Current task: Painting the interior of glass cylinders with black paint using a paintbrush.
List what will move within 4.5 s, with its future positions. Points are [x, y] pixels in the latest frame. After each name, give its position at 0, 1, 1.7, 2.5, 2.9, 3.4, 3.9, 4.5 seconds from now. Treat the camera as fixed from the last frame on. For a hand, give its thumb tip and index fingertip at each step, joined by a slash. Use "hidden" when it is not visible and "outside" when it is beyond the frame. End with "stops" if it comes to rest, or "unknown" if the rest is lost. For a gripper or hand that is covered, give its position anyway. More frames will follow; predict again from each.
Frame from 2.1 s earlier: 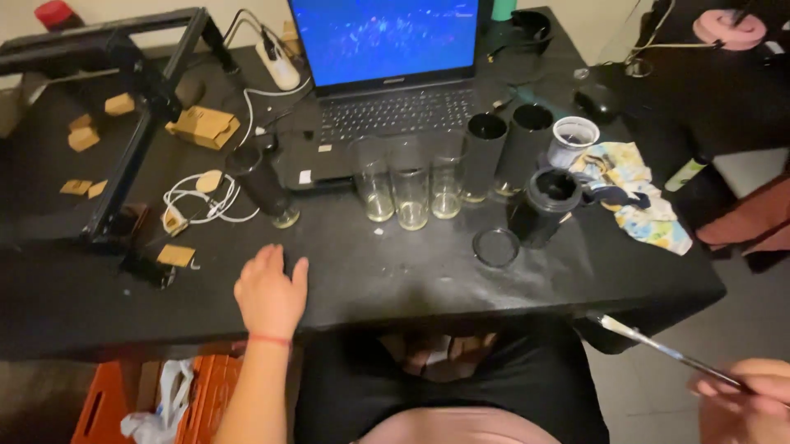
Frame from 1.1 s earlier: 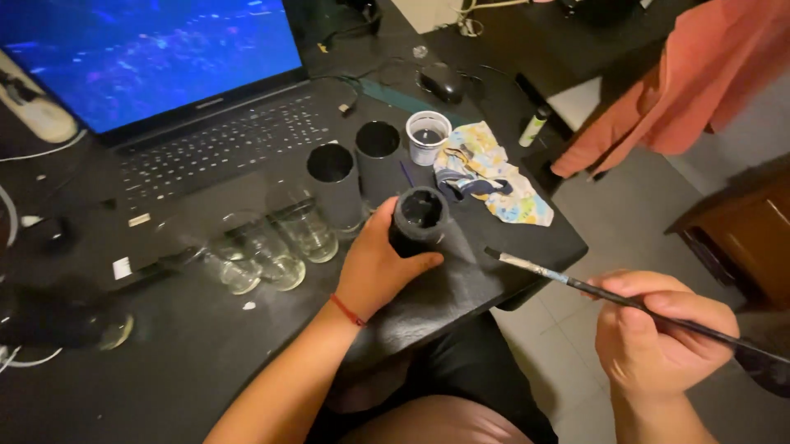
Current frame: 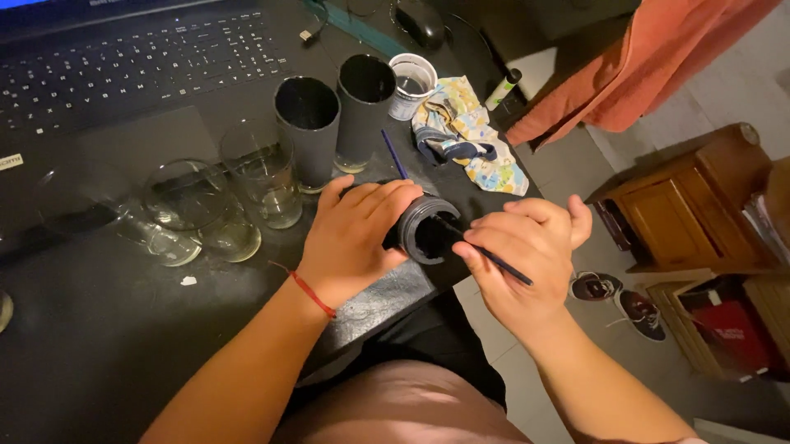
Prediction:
black-handled paintbrush: [481, 249] [556, 226] [597, 210] [593, 258] outside outside outside outside
black paint jar: [413, 227] [412, 207] [404, 187] stops
tall clear glass cylinder: [123, 222] [123, 222] [123, 222] [58, 270] outside outside outside outside
left hand: [398, 240]/[415, 191] [414, 238]/[406, 180] [386, 250]/[348, 210] [156, 289]/[111, 249] outside/[235, 433] outside outside outside
right hand: [459, 238]/[462, 235] [563, 221]/[563, 225] [616, 211]/[606, 219] [633, 268]/[612, 259] outside/[563, 430] outside outside outside

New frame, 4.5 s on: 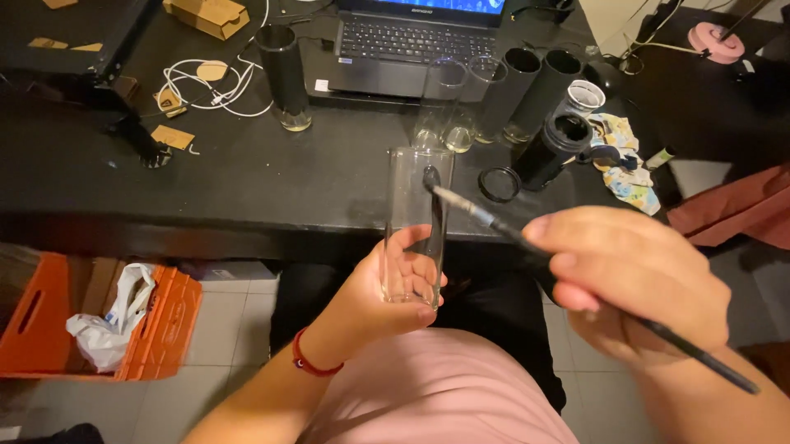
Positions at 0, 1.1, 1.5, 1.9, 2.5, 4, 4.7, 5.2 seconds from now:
black-handled paintbrush: [568, 269] [604, 268] [629, 262] [612, 317] [646, 223] [649, 289] [612, 353] [643, 309]
tall clear glass cylinder: [416, 227] [422, 233] [427, 241] [426, 244] [437, 257] [441, 269] [441, 261] [453, 277]
left hand: [431, 309]/[431, 235] [433, 322]/[438, 243] [435, 328]/[431, 240] [435, 327]/[431, 246] [436, 349]/[445, 281] [437, 365]/[446, 305] [432, 355]/[457, 276] [398, 362]/[471, 292]
right hand: [570, 292]/[560, 267] [609, 295]/[588, 270] [652, 296]/[626, 268] [643, 334]/[618, 307] [699, 262]/[664, 232] [708, 342]/[676, 304] [652, 376]/[618, 350] [712, 347]/[680, 311]

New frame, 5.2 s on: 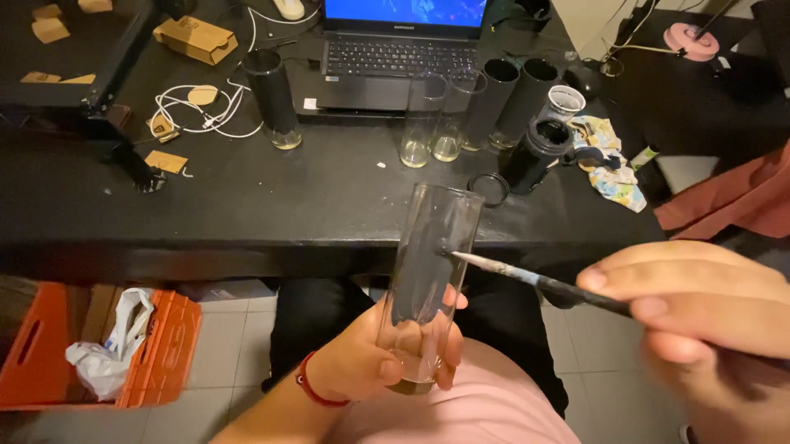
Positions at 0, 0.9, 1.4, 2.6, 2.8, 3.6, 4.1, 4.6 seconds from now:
black-handled paintbrush: [617, 307] [638, 307] [654, 273] [650, 265] [598, 364] [583, 362] [608, 314] [640, 367]
tall clear glass cylinder: [428, 286] [426, 294] [425, 298] [428, 293] [428, 287] [429, 261] [427, 269] [388, 229]
left hand: [388, 373]/[459, 300] [380, 375]/[465, 310] [375, 381]/[464, 317] [421, 379]/[444, 333] [429, 377]/[436, 334] [433, 348]/[439, 285] [429, 366]/[429, 289] [406, 321]/[389, 269]
right hand: [682, 339]/[652, 307] [704, 346]/[665, 313] [722, 324]/[684, 295] [717, 310]/[683, 310] [646, 389]/[612, 363] [605, 384]/[584, 359] [650, 339]/[602, 305] [734, 402]/[670, 365]

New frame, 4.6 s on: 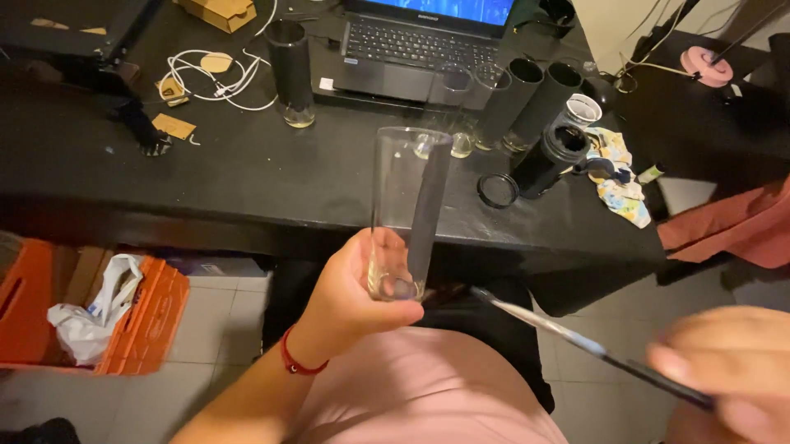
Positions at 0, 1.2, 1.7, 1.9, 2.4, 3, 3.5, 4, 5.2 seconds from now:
black-handled paintbrush: [648, 374] [558, 336] [600, 253] [566, 279] [669, 260] [615, 343] [626, 283] [653, 273] [695, 313]
tall clear glass cylinder: [406, 215] [419, 220] [419, 228] [420, 226] [423, 233] [431, 242] [430, 237] [428, 253] [435, 260]
left hand: [416, 308]/[403, 255] [413, 296]/[411, 255] [418, 296]/[408, 253] [416, 295]/[407, 252] [394, 289]/[426, 299] [403, 303]/[429, 298] [393, 298]/[429, 297] [365, 297]/[421, 323] [369, 304]/[412, 325]
right hand: [741, 415]/[679, 374] [557, 369]/[547, 340] [572, 270]/[564, 260] [549, 294]/[547, 287] [757, 316]/[730, 278] [607, 349]/[589, 324] [619, 320]/[594, 293] [647, 280]/[629, 263] [764, 371]/[743, 325]

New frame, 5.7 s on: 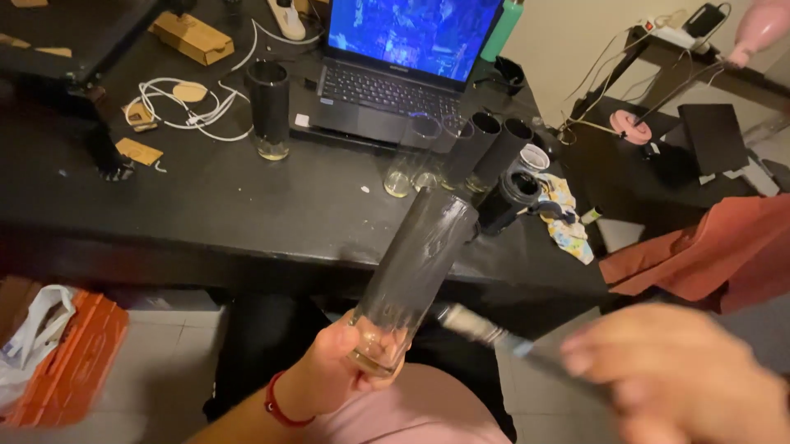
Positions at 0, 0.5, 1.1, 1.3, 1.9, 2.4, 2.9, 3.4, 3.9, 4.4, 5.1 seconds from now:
black-handled paintbrush: [586, 385] [565, 384] [636, 280] [546, 407] [618, 288] [601, 312] [621, 286] [512, 345] [567, 359] [603, 251] [604, 285]
tall clear glass cylinder: [411, 281] [427, 286] [425, 290] [427, 283] [428, 277] [430, 270] [428, 263] [422, 264] [428, 264] [435, 265] [426, 262]
left hand: [362, 328]/[393, 351] [395, 354]/[379, 355] [401, 364]/[396, 349] [407, 360]/[394, 348] [415, 353]/[387, 329] [418, 343]/[386, 302] [409, 328]/[378, 290] [409, 332]/[375, 289] [411, 332]/[378, 290] [413, 334]/[382, 285] [409, 324]/[375, 283]
right hand: [638, 384]/[604, 361] [584, 383]/[566, 379] [645, 315]/[643, 303] [556, 425]/[568, 399] [603, 313]/[600, 289] [580, 326]/[577, 312] [585, 277]/[597, 274] [493, 357]/[515, 341] [558, 364]/[557, 347] [618, 228]/[602, 250] [613, 278]/[601, 286]

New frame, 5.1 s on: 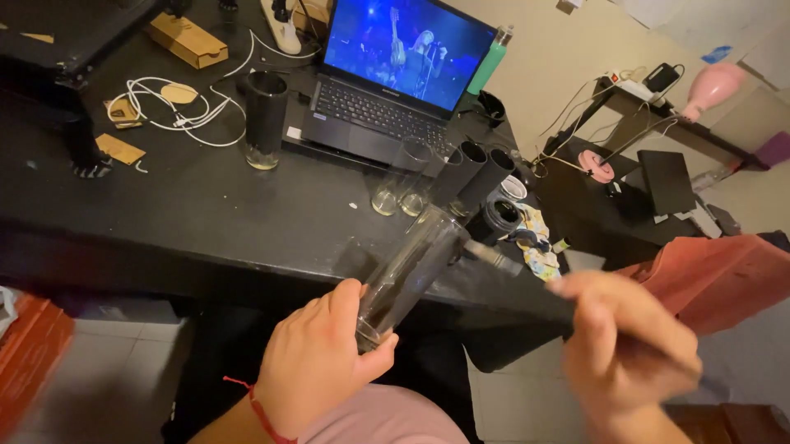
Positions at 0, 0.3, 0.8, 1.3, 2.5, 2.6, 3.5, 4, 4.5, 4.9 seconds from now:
black-handled paintbrush: [580, 308] [575, 312] [561, 285] [544, 289] [497, 341] [523, 274] [599, 337] [562, 352] [557, 358] [566, 349]
tall clear glass cylinder: [409, 279] [408, 281] [405, 278] [405, 272] [401, 271] [397, 271] [334, 222] [311, 223] [321, 218] [336, 222]
left hand: [388, 340]/[356, 298] [387, 342]/[356, 301] [384, 337]/[353, 303] [383, 329]/[349, 305] [385, 328]/[346, 309] [377, 327]/[345, 309] [327, 263]/[301, 237] [312, 268]/[286, 230] [321, 267]/[301, 243] [336, 273]/[305, 260]
right hand: [589, 302]/[578, 310] [568, 310]/[558, 311] [557, 283]/[548, 291] [540, 271]/[534, 287] [477, 318]/[483, 329] [514, 270]/[512, 279] [646, 374]/[628, 359] [605, 387]/[592, 369] [598, 389]/[584, 371] [604, 376]/[590, 363]

